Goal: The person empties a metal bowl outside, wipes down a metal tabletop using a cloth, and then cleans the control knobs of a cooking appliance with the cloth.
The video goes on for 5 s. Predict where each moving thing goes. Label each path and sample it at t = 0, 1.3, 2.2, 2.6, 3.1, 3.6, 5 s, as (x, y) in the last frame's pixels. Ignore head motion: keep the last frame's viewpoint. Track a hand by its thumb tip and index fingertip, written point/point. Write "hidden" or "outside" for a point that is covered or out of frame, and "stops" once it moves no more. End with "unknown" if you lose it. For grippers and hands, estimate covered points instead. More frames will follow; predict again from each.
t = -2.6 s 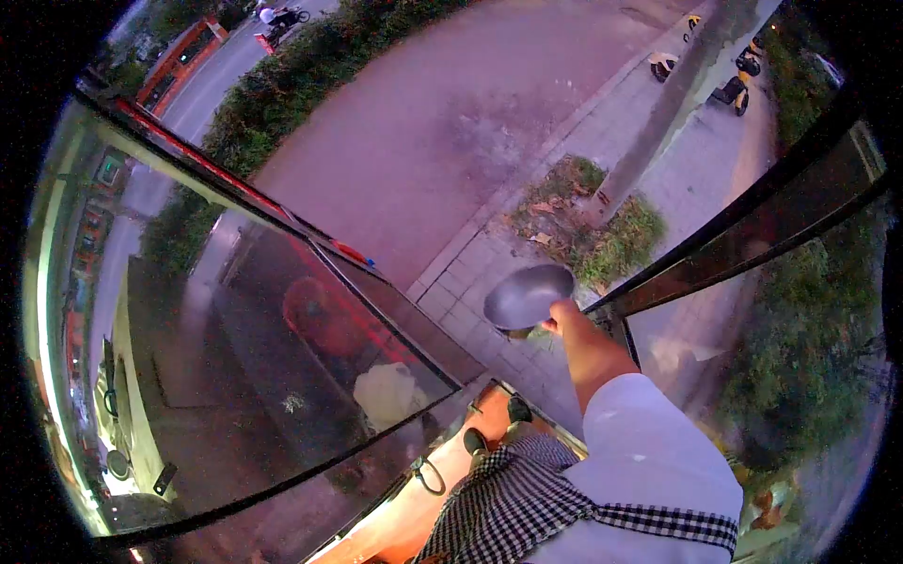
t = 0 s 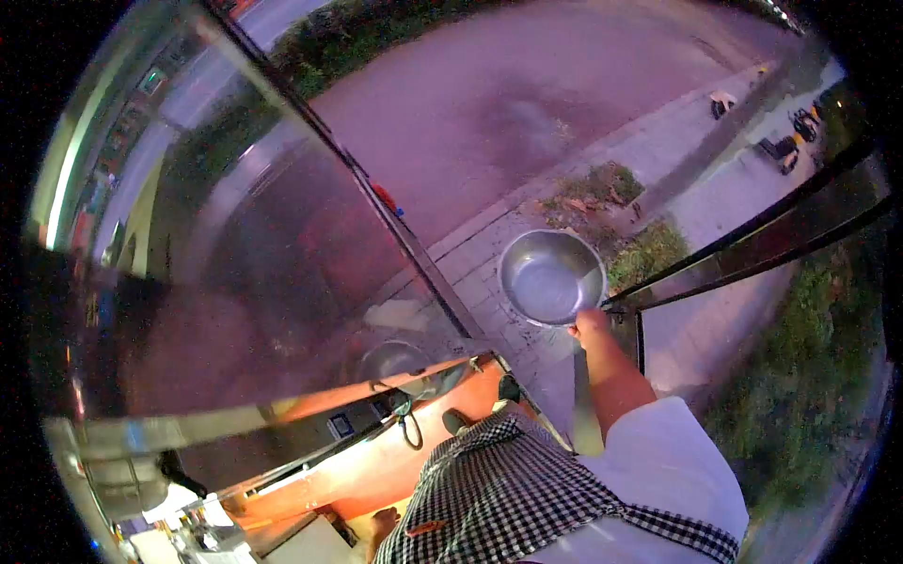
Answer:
empty metal bowl: (552, 278) (519, 406) (395, 435) (386, 434) (389, 436) (387, 457) outside
left hand: (397, 507)/(400, 508) (374, 520)/(377, 521) (358, 499)/(364, 491) (363, 491)/(369, 486) (373, 491)/(376, 486) (375, 512)/(375, 506) outside
right hand: (577, 311)/(576, 309) (547, 438)/(551, 438) (445, 457)/(446, 447) (435, 450)/(436, 439) (425, 432)/(432, 424) (421, 422)/(428, 418) (331, 521)/(332, 514)

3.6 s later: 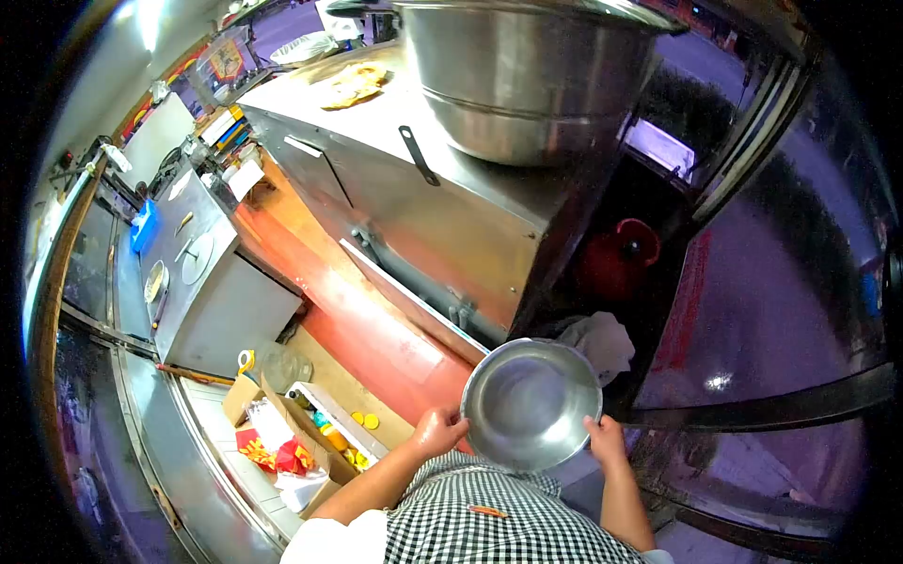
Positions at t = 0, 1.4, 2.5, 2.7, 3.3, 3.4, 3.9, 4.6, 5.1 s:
empty metal bowl: (532, 403) (289, 357) (175, 320) (167, 320) stops
left hand: (467, 421)/(466, 415) (275, 405)/(279, 411) (177, 333)/(181, 335) (168, 329)/(173, 331) (193, 293)/(196, 296) (197, 282)/(199, 285) (202, 238)/(205, 242) (183, 231)/(186, 233) (203, 246)/(204, 249)
right hand: (586, 420)/(585, 423) (386, 356)/(391, 352) (274, 247)/(279, 248) (257, 240)/(263, 241) (246, 218)/(253, 220) (243, 211)/(250, 214) (243, 200)/(249, 202) (233, 193)/(237, 196) (244, 194)/(246, 195)

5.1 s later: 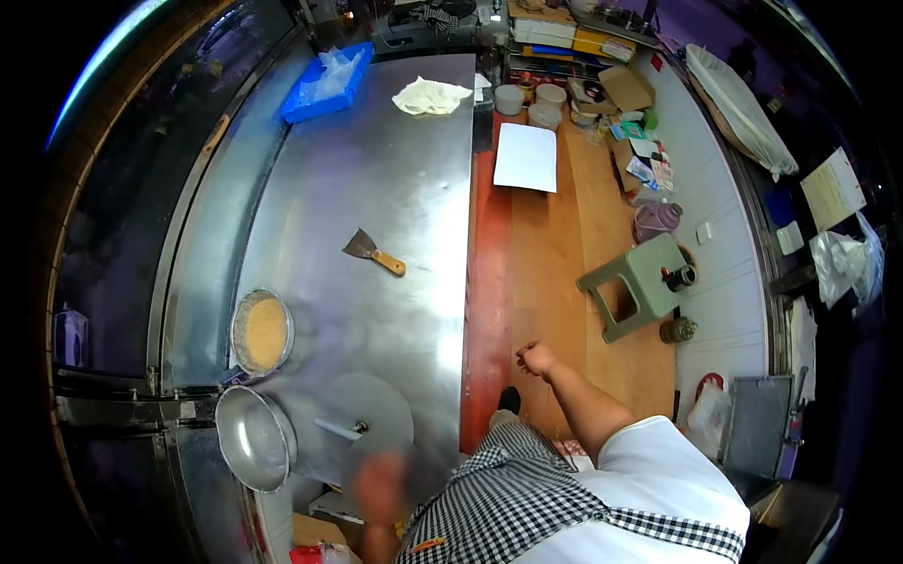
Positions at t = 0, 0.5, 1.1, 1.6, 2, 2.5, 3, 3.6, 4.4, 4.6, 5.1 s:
white cloth: (430, 96) (430, 96) (430, 96) (430, 96) (430, 96) (425, 99) (370, 173) (369, 183) (364, 225) (348, 225) (351, 217)
wooden-handled metal scraper: (374, 254) (374, 254) (374, 254) (374, 254) (374, 254) (374, 254) (374, 254) (370, 248) (367, 248) (365, 238) (366, 233)
left hand: (387, 468)/(386, 464) (430, 407)/(431, 407) (468, 289)/(468, 293) (485, 158)/(484, 162) (447, 157)/(446, 161) (432, 187)/(432, 193) (388, 214)/(388, 218) (383, 241)/(369, 247) (374, 239)/(367, 237) stops
right hand: (517, 353)/(517, 358) (578, 347)/(577, 353) (616, 317)/(614, 322) (597, 184)/(596, 193) (515, 97)/(514, 97) (411, 110)/(407, 97) (373, 173)/(355, 166) (371, 183)/(359, 185) (374, 225)/(355, 233) (359, 226)/(343, 233) (359, 218)/(342, 222)

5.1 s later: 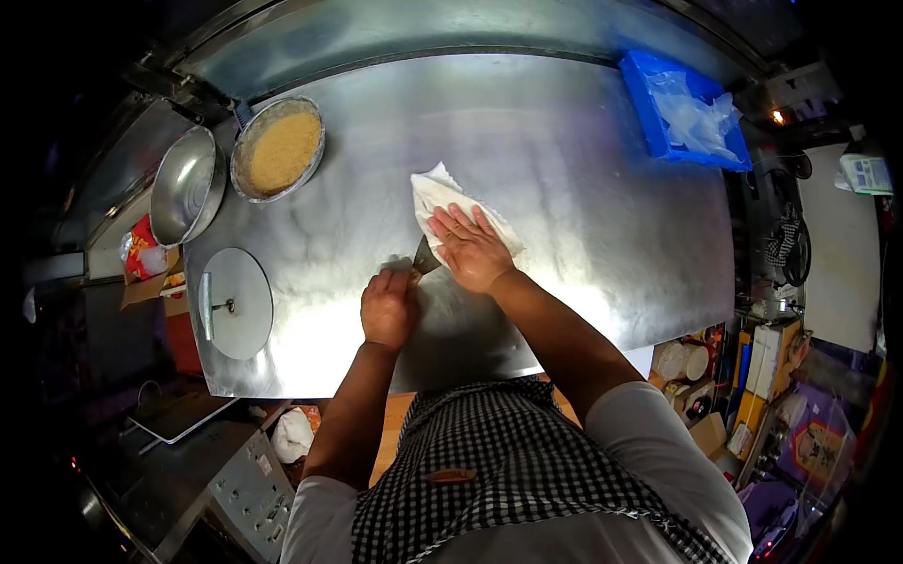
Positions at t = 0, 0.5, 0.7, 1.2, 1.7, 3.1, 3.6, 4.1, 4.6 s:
white cloth: (460, 217) (516, 240) (467, 256) (463, 247) (617, 248) (659, 278) (695, 232) (698, 220) (698, 219)
wooden-handled metal scraper: (419, 268) (429, 268) (420, 281) (418, 273) (415, 265) (453, 242) (493, 216) stops
blue plastic tray with clear plastic liner: (686, 113) (686, 113) (686, 113) (686, 113) (686, 113) (686, 113) (686, 113) (685, 118) (662, 120)
left hand: (411, 291)/(408, 278) (418, 296)/(418, 286) (422, 289)/(422, 283) (426, 284)/(422, 281) (406, 284)/(404, 280) (453, 266)/(444, 260) (566, 210)/(560, 188) (669, 135)/(658, 131) (621, 130)/(614, 121)
right hand: (441, 251)/(434, 223) (496, 261)/(492, 239) (453, 283)/(440, 259) (450, 285)/(439, 256) (592, 250)/(609, 229) (643, 282)/(656, 260) (685, 224)/(697, 210) (690, 216)/(701, 200) (690, 213)/(702, 198)

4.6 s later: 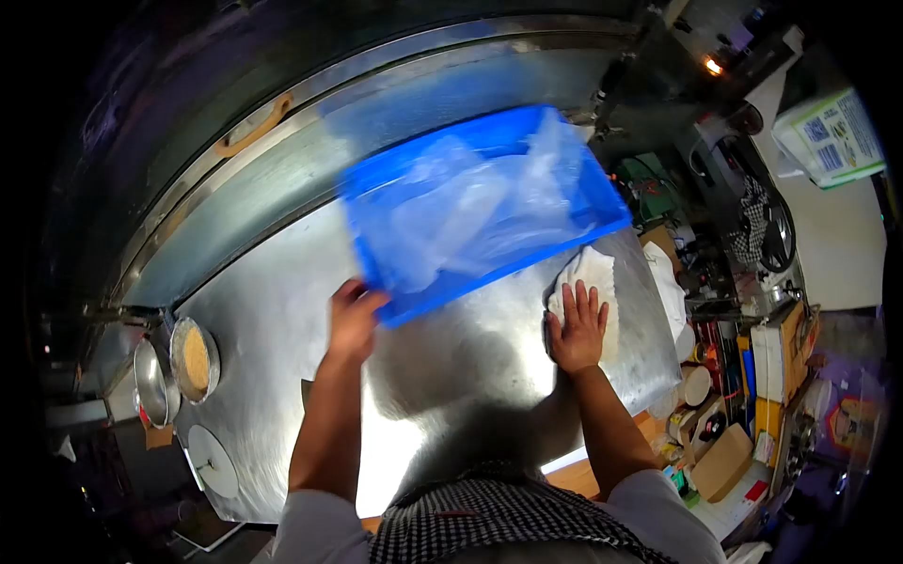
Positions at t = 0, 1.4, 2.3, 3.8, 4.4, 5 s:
white cloth: (586, 300) (405, 176) (530, 130) (511, 131) (527, 211) (510, 208)
blue plastic tray with clear plastic liner: (483, 210) (313, 290) (314, 290) (327, 300) (327, 301) (336, 300)
left hand: (383, 295)/(378, 284) (268, 424)/(265, 403) (271, 422)/(275, 408) (259, 417)/(257, 397) stops
right hand: (552, 316)/(568, 285) (381, 206)/(379, 180) (502, 122)/(517, 106) (484, 124)/(499, 105) (489, 227)/(504, 196) (471, 226)/(484, 197)

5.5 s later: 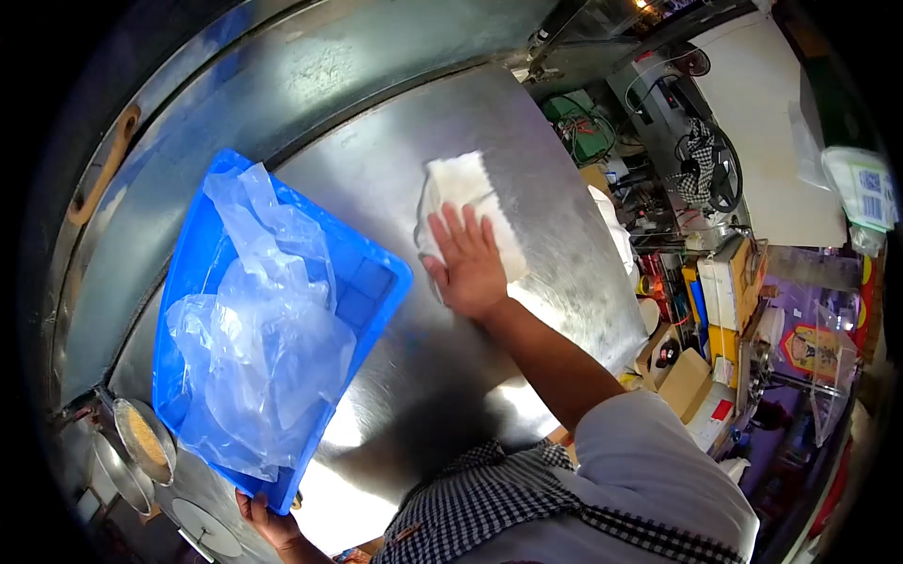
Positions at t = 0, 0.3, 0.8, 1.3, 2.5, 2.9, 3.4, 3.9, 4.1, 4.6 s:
white cloth: (467, 221) (442, 268) (446, 224) (361, 170) (394, 158) (387, 151) (375, 134) (488, 155) (469, 245) (492, 167)
right hand: (435, 253)/(442, 212) (458, 246)/(443, 229) (416, 233)/(412, 197) (331, 176)/(318, 157) (355, 167)/(349, 140) (352, 161)/(350, 132) (330, 149)/(331, 121) (452, 161)/(475, 131) (440, 263)/(453, 218) (463, 174)/(486, 139)

